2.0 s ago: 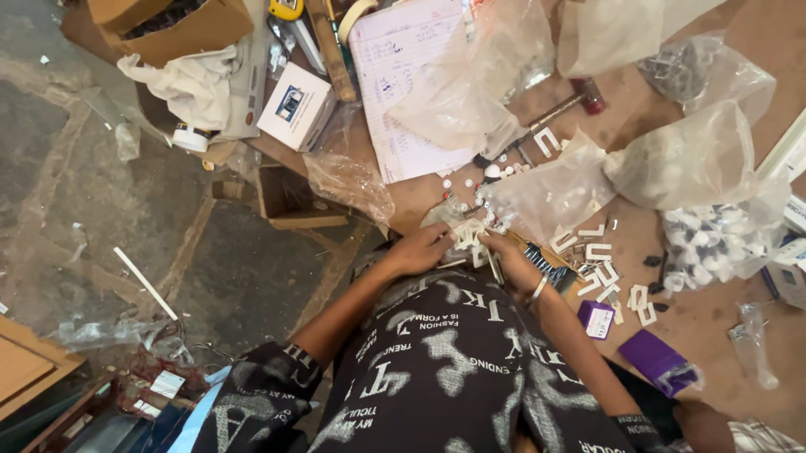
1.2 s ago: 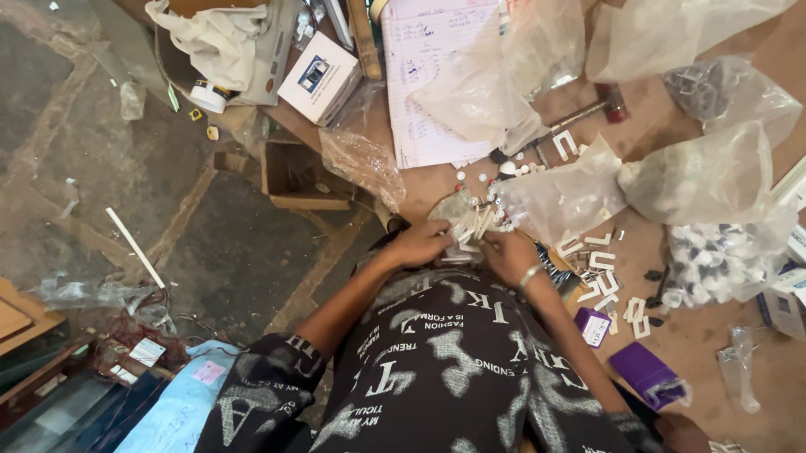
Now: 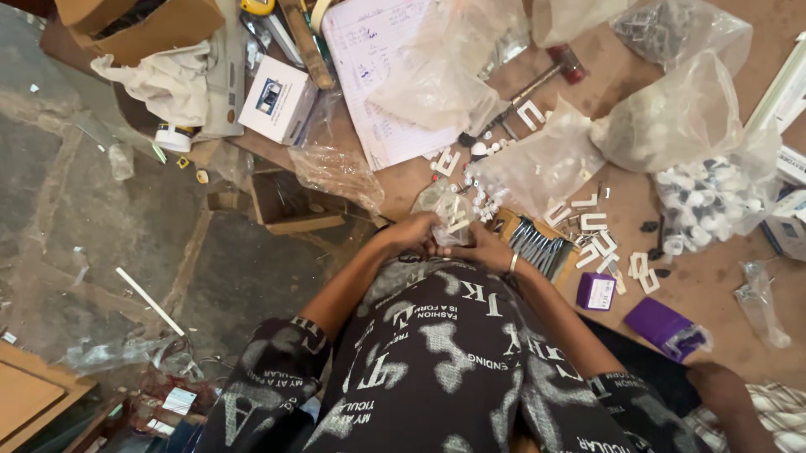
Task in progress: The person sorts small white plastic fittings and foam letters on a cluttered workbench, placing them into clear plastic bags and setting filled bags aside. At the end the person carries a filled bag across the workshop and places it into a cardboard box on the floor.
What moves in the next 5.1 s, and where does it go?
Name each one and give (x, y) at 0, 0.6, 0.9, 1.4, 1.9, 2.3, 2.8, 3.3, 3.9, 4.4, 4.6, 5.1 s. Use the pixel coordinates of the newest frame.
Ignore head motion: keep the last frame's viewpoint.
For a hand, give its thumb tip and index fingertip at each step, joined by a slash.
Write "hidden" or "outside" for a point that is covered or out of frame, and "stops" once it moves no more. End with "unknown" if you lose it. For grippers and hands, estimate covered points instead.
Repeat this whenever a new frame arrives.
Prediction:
small clear bag of white fittings: (447, 214) (442, 220) (466, 214) (455, 209) (411, 207) (417, 204) (421, 215) (418, 207) (426, 197) stops
left hand: (440, 218)/(448, 235) (438, 215)/(425, 209) (462, 201)/(455, 195) (453, 186)/(444, 182) (398, 201)/(390, 202) (402, 194)/(393, 194) (409, 190)/(410, 180) (403, 187)/(405, 177) (416, 169)/(407, 142) (581, 224)/(586, 211) (573, 226)/(581, 215) (573, 230)/(576, 219)
right hand: (447, 252)/(452, 231) (444, 271)/(450, 253) (455, 250)/(455, 237) (472, 219)/(471, 197) (454, 178)/(464, 171) (439, 171)/(457, 168) (448, 156)/(461, 160) (438, 220)/(445, 202) (625, 255)/(661, 267) (612, 251)/(645, 261) (608, 252)/(639, 255) (615, 251)/(623, 255)

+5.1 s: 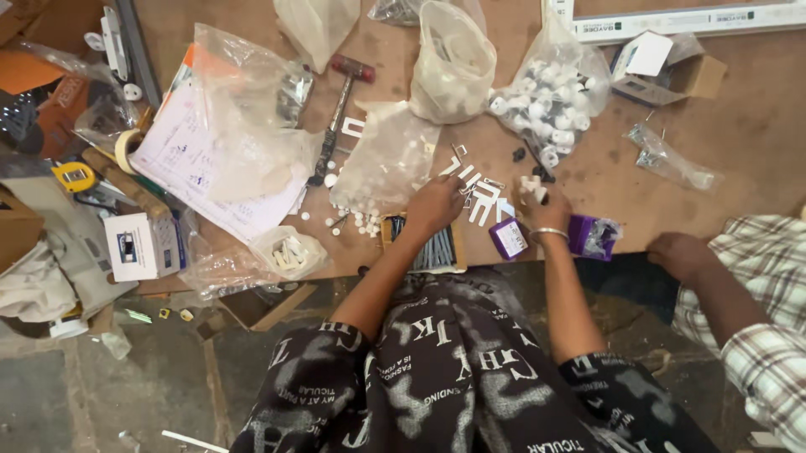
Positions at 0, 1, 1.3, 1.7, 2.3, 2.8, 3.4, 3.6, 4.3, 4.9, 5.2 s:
large bunch of white U-shaped clips: (481, 195) (494, 200) (497, 194) (383, 225) (449, 182) (483, 193) (448, 166) (448, 169) (429, 216) (388, 261) (367, 234)
left hand: (462, 195)/(461, 183) (478, 216)/(482, 188) (493, 196)/(483, 189) (374, 219)/(390, 216) (420, 191)/(425, 186) (424, 184)/(425, 181) (443, 189)/(431, 184) (442, 180)/(430, 178) (384, 208)/(387, 189) (385, 267)/(367, 241) (286, 242)/(266, 233)
right hand: (518, 188)/(530, 186) (495, 212)/(505, 197) (496, 204)/(503, 195) (471, 191)/(464, 178) (464, 184)/(472, 160) (476, 175)/(469, 173) (451, 167)/(443, 156) (453, 168)/(448, 158) (463, 177)/(448, 194) (385, 229)/(364, 242) (355, 225)/(345, 223)

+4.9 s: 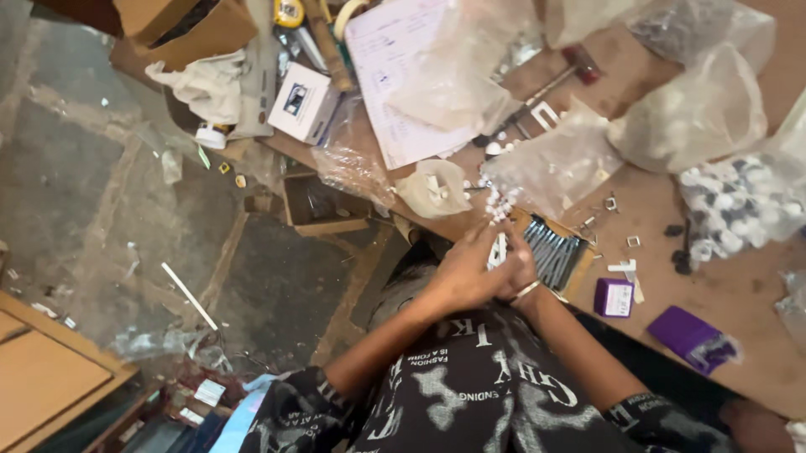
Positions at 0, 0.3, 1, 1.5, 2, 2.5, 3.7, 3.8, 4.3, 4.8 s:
small clear bag of white fittings: (435, 189) (443, 186) (441, 186) (423, 197) (442, 183) (448, 183) (459, 190) (458, 193) (447, 188) (449, 188)
large bunch of white U-shaped clips: (497, 250) (496, 215) (449, 187) hidden hidden hidden hidden hidden hidden hidden
cream-colored flat strip: (636, 288) (636, 288) (636, 288) (636, 288) (636, 288) hidden (523, 232) (480, 227) (472, 203) hidden
left hand: (516, 256)/(504, 222) (442, 180)/(422, 161) (433, 181)/(437, 172) (410, 186)/(411, 181) (399, 182)/(396, 175) (419, 171)/(409, 166) (440, 185)/(438, 182) (444, 189)/(438, 194) (428, 188)/(426, 191) (430, 187)/(426, 192)
right hand: (508, 220)/(480, 220) (501, 202)/(487, 194) (439, 199)/(447, 191) (424, 196)/(432, 191) (420, 203)/(433, 188) (629, 273)/(641, 272) (536, 255)/(549, 255) (492, 244)/(504, 245) (466, 209)/(476, 207) (475, 204)/(505, 185)

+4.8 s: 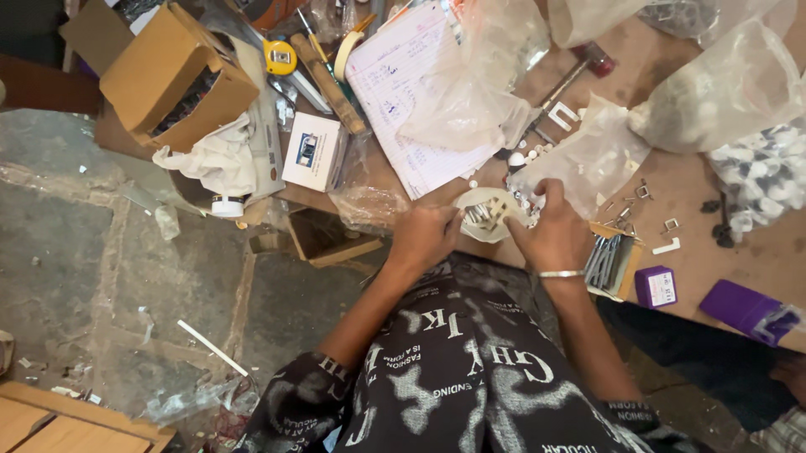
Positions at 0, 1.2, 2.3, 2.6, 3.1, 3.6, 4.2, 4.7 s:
small clear bag of white fittings: (486, 214) (508, 225) (508, 225) (508, 225) (508, 225) (508, 225) (508, 225) (490, 249)
small bunch of white U-shaped clips: hidden hidden hidden (626, 168) (574, 175) (603, 185) (527, 180) (524, 182)
flat translucent plastic bag: (586, 157) (586, 157) (586, 164) (629, 51) (479, 47) stops
cardboard box of long screws: (604, 262) (587, 255) stops
left hand: (462, 212)/(457, 217) (482, 217)/(462, 192) (561, 176)/(543, 160) (556, 111)/(544, 123) (524, 164)/(513, 136) (542, 162)/(551, 153) (502, 153)/(490, 151) (486, 211)/(477, 207)
right hand: (510, 220)/(536, 195) (587, 249)/(609, 237) (586, 174)/(592, 180) (675, 121)/(669, 108) (582, 184)/(574, 165) (598, 177)/(599, 171) (526, 182)/(518, 166) (519, 194)/(524, 179)

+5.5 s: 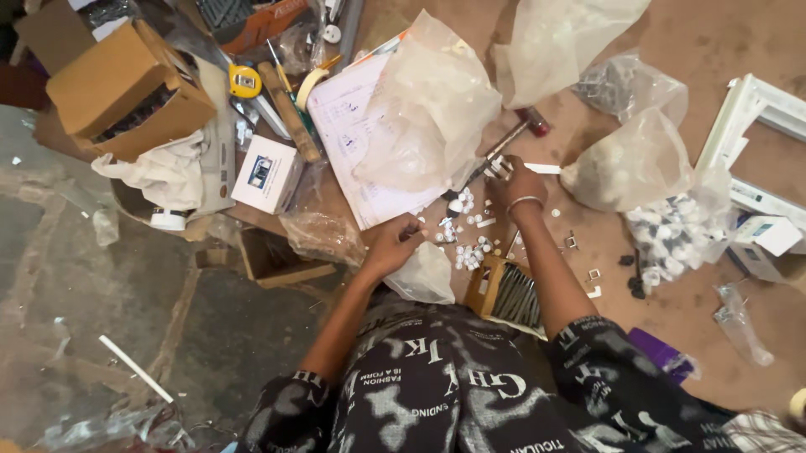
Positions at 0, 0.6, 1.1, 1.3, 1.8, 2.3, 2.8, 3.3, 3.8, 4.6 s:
small clear bag of white fittings: (422, 272) (425, 268) (427, 262) (425, 259) (432, 252) (431, 265) (412, 263) stops
small bunch of white U-shaped clips: (500, 167) (538, 218) (432, 264) (430, 254) hidden hidden hidden hidden hidden hidden
left hand: (426, 235)/(423, 233) (416, 261)/(410, 233) (420, 248)/(421, 237) (412, 252)/(418, 239) (413, 249)/(414, 238) (402, 250)/(401, 244) (384, 260)/(382, 256) (411, 268)/(400, 248) (479, 284)/(471, 273) (473, 292)/(454, 280)
right hand: (487, 175)/(507, 156) (525, 203)/(525, 203) (427, 276)/(435, 253) (432, 265)/(440, 243) (447, 269)/(464, 257) (453, 268)/(463, 273) (427, 267)/(438, 274) (465, 286)/(467, 280) (519, 297)/(543, 291) (517, 294)/(527, 302)

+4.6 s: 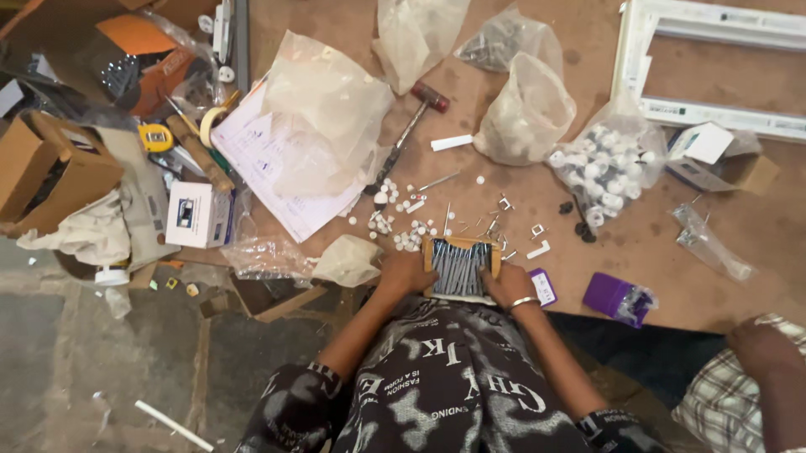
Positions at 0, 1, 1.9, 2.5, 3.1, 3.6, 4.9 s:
cardboard box of long screws: (460, 268) (449, 276) (449, 267) (443, 275) (438, 275) (437, 273) (477, 264)
bunch of small metal clips: (504, 219) (504, 219) (500, 219) (472, 201) (403, 198) stops
left hand: (435, 277)/(417, 270) (414, 273)/(402, 277) (421, 267)/(409, 260) (409, 283)/(402, 281) (405, 284)/(395, 278) (398, 283)/(388, 281) (441, 268)/(426, 257)
right hand: (481, 269)/(496, 275) (499, 276)/(504, 257) (516, 217)/(562, 207) (457, 214)/(477, 176) (411, 200)/(410, 178) (464, 292)/(479, 289) (587, 299)/(620, 292)

